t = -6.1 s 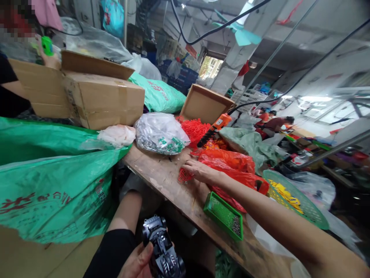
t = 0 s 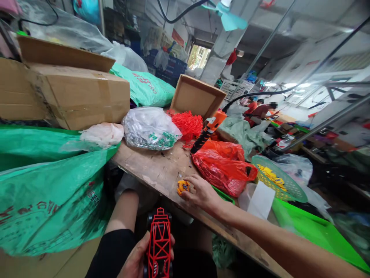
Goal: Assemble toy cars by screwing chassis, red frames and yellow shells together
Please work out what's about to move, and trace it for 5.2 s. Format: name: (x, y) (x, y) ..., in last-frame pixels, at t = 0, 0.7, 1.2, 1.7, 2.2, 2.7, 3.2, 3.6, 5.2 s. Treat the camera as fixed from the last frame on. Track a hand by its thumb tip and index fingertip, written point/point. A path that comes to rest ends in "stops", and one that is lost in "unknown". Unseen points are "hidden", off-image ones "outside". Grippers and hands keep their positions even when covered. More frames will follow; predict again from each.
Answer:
black toy car chassis: (158, 246) (160, 235) (171, 241) (182, 249) (186, 252) (185, 253) (180, 273) outside hidden
red lattice car frame: (160, 243) (169, 243) (180, 254) hidden hidden hidden outside outside hidden
yellow car shell with blue markings: (183, 186) (174, 215) (181, 227) (197, 235) (200, 238) (199, 239) (191, 246) (190, 249) (188, 236)
left hand: (151, 233)/(165, 235) (163, 229)/(169, 217) (176, 251)/(171, 223) (187, 267)/(178, 230) (186, 264)/(176, 233) (188, 265)/(182, 235) (188, 272)/(192, 252) (184, 270)/(195, 268) unknown
right hand: (182, 193)/(181, 185) (170, 226)/(174, 209) (180, 242)/(182, 217) (196, 256)/(194, 224) (202, 256)/(195, 234) (203, 253)/(195, 230) (193, 250)/(189, 235) (190, 249)/(190, 243) (190, 242)/(181, 224)

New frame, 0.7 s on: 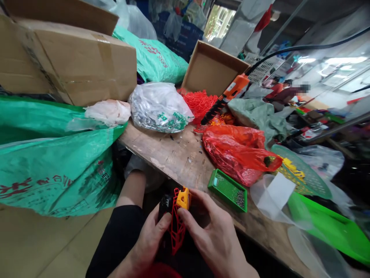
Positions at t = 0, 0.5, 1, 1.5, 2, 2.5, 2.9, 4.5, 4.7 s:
black toy car chassis: (167, 216) (178, 222) (190, 232) (194, 235) (193, 236) (187, 253) (187, 261) hidden hidden
red lattice car frame: (176, 224) (187, 235) hidden hidden hidden (199, 266) (196, 271) hidden hidden
yellow car shell with blue markings: (183, 199) (190, 212) (207, 221) (210, 224) (210, 225) (200, 231) (199, 234) (196, 221) (197, 220)
left hand: (171, 211)/(177, 200) (184, 233)/(178, 205) (194, 248)/(186, 214) (193, 245)/(185, 217) (196, 247)/(191, 219) (197, 255)/(199, 235) (193, 254)/(202, 250) unknown
right hand: (179, 211)/(183, 194) (189, 226)/(191, 202) (206, 242)/(204, 211) (211, 242)/(203, 219) (214, 240)/(205, 216) (204, 237)/(199, 221) (200, 235)/(198, 228) (200, 227)/(189, 208) (230, 164)/(225, 160)

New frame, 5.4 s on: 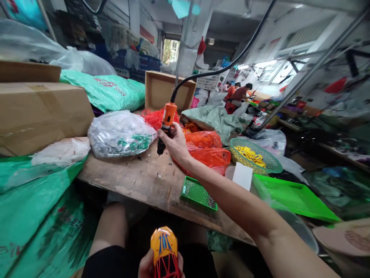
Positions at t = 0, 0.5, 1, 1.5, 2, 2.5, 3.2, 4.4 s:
black toy car chassis: hidden (172, 266) (178, 258) (179, 257) (177, 259) (179, 266) (180, 265) (182, 265)
red lattice car frame: hidden (173, 265) (179, 257) (180, 257) (178, 258) (180, 264) (181, 263) (184, 263)
yellow car shell with blue markings: (168, 240) (170, 238) (176, 232) (176, 232) (176, 232) (177, 230) (178, 228) (178, 228)
orange electric screwdriver: (166, 126) (208, 152) (215, 160) (214, 161) (213, 162) (223, 160) (226, 189) (221, 199)
right hand: (159, 132)/(165, 125) (193, 153)/(196, 150) (201, 154)/(204, 158) (199, 156)/(203, 158) (199, 157)/(202, 159) (207, 155)/(209, 159) (198, 187)/(203, 191) (195, 196)/(199, 201)

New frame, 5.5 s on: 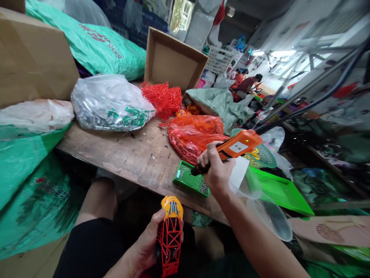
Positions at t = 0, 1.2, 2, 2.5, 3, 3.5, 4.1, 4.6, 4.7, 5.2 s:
black toy car chassis: (169, 242) (170, 235) (170, 234) (171, 234) (170, 235) (170, 235) (171, 235) (172, 235) (172, 235) (173, 243)
red lattice car frame: (171, 240) (172, 234) (172, 232) (172, 233) (172, 233) (172, 233) (173, 234) (173, 234) (174, 234) (174, 242)
orange electric screwdriver: (227, 151) (216, 147) (227, 147) (221, 178) (209, 178) (204, 177) (197, 175) (200, 179) (200, 177) (211, 184)
left hand: (166, 205)/(182, 226) (167, 202)/(180, 220) (166, 202)/(181, 220) (166, 202)/(181, 217) (165, 201)/(180, 218) (166, 201)/(181, 215) (167, 201)/(180, 214) (169, 202)/(180, 213) (169, 202)/(180, 214) (170, 207)/(181, 222)
right hand: (209, 142)/(213, 147) (202, 141)/(205, 144) (209, 139)/(213, 145) (191, 170)/(197, 181) (182, 172)/(188, 179) (179, 171)/(186, 178) (172, 170)/(180, 177) (170, 176)/(178, 181) (171, 174)/(180, 180) (178, 178)/(185, 185)

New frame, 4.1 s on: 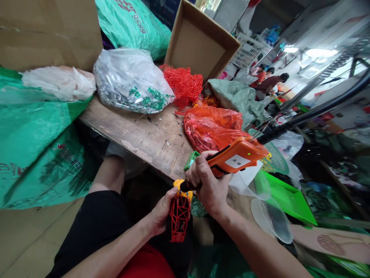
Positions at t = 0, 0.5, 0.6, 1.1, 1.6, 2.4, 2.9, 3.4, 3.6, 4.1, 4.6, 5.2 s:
orange electric screwdriver: (223, 164) (225, 168) (225, 166) (239, 174) (271, 148) (241, 140) (238, 141) (240, 139) (238, 139) (255, 140) (282, 170) (257, 168)
left hand: (178, 185)/(188, 199) (179, 186)/(187, 198) (179, 187)/(188, 199) (180, 191)/(188, 206) (177, 193)/(190, 210) (172, 191)/(188, 205) (176, 187)/(189, 207) (179, 183)/(193, 196) (180, 183)/(194, 199) (181, 184)/(192, 201) stops
right hand: (197, 155)/(201, 163) (193, 160)/(199, 167) (195, 158)/(200, 166) (203, 163)/(207, 172) (242, 137)/(242, 148) (229, 130)/(229, 136) (226, 131)/(227, 135) (225, 131)/(226, 135) (225, 130)/(226, 135) (239, 129)/(237, 136) (243, 154)/(241, 168) (223, 157)/(224, 168)

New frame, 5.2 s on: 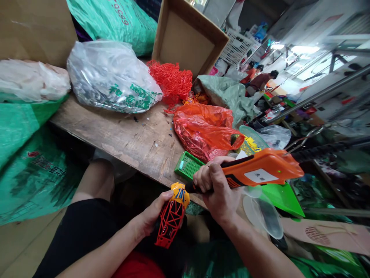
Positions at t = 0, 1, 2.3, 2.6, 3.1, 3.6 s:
black toy car chassis: (171, 219) (171, 219) (185, 229) (189, 235) (179, 222) (158, 234)
red lattice car frame: (172, 219) (172, 219) hidden hidden hidden (164, 231)
yellow car shell with blue markings: (180, 195) (180, 194) (200, 224) (204, 231) (193, 218) (163, 191)
orange electric screwdriver: (246, 172) (232, 165) (328, 222) (318, 209) (311, 186) (250, 116)
left hand: (172, 190)/(184, 206) (172, 189)/(184, 209) (195, 245)/(189, 211) (197, 248)/(191, 211) (190, 236)/(182, 203) (155, 192)/(173, 208)
right hand: (211, 161)/(213, 172) (203, 155)/(207, 164) (291, 196)/(280, 200) (285, 189)/(275, 194) (258, 175)/(253, 175) (212, 125)/(220, 118)

